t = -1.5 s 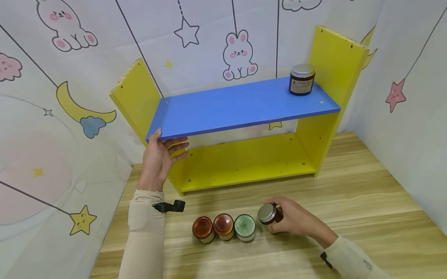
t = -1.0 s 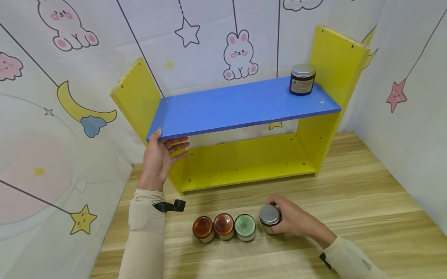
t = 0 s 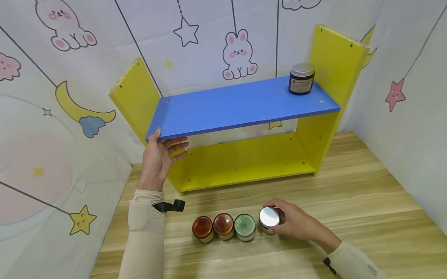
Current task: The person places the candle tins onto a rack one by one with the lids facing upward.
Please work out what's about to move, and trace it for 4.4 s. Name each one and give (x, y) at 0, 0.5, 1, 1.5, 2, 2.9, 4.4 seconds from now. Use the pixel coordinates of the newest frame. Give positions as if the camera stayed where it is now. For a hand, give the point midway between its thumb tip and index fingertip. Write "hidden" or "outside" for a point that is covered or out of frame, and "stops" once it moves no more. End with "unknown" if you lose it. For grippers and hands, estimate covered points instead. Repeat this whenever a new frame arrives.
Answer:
amber candle jar with silver lid: (270, 219) (270, 219) (271, 212) (275, 199) (280, 181) (284, 142) (274, 107)
right hand: (261, 218) (261, 218) (263, 208) (267, 194) (271, 176) (275, 134) (265, 98)

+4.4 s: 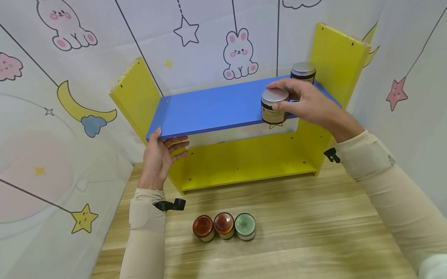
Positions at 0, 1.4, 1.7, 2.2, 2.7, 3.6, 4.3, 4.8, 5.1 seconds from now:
amber candle jar with silver lid: (275, 106) (273, 97) (272, 94) (271, 88) (269, 85) stops
right hand: (266, 98) (262, 91) (260, 88) (258, 82) (256, 78) (257, 71) (265, 85) (257, 154) (247, 180)

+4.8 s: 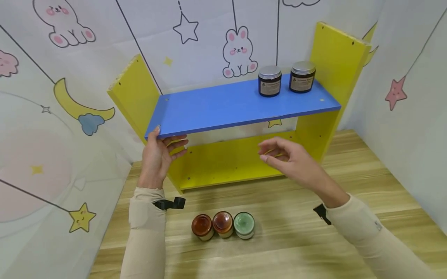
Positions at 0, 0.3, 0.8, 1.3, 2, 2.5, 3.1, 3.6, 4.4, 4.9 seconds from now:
green candle jar with black lid: (244, 225) (244, 225) (244, 225) (243, 225) (243, 225) (247, 222) (257, 223) (257, 224) (251, 224) (249, 222)
right hand: (256, 153) (246, 179) (238, 206) (234, 221) (235, 223) (240, 219) (252, 220) (252, 221) (241, 223) (241, 221)

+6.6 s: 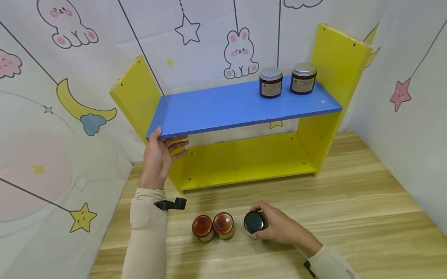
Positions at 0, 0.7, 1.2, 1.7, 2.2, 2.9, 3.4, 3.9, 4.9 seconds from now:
green candle jar with black lid: (255, 223) (255, 224) (255, 224) (254, 220) (256, 214) (253, 197) (250, 180) (249, 163) (245, 126)
right hand: (246, 221) (245, 222) (246, 220) (246, 215) (247, 208) (245, 189) (242, 173) (240, 155) (237, 118)

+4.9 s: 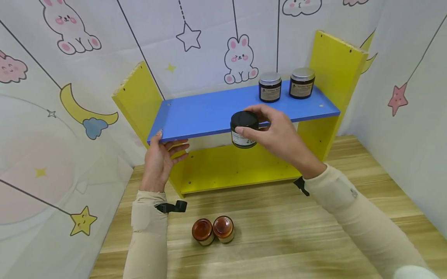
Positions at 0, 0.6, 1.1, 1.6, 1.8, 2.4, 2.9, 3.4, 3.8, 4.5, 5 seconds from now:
green candle jar with black lid: (244, 129) (240, 121) (240, 116) (240, 108) (240, 105) (239, 98) (239, 94) stops
right hand: (237, 122) (231, 114) (231, 108) (230, 101) (230, 99) (228, 91) (228, 87) (228, 85) (228, 85) (231, 77) (234, 112)

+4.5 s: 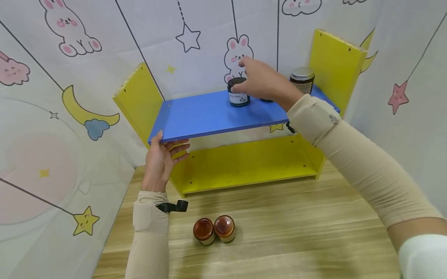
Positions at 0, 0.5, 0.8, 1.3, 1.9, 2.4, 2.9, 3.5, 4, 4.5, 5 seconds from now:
right hand: (231, 78) (234, 112) (234, 138) (234, 176) (230, 201) (229, 213) (223, 223) (218, 226) (216, 226) (219, 227) (225, 223)

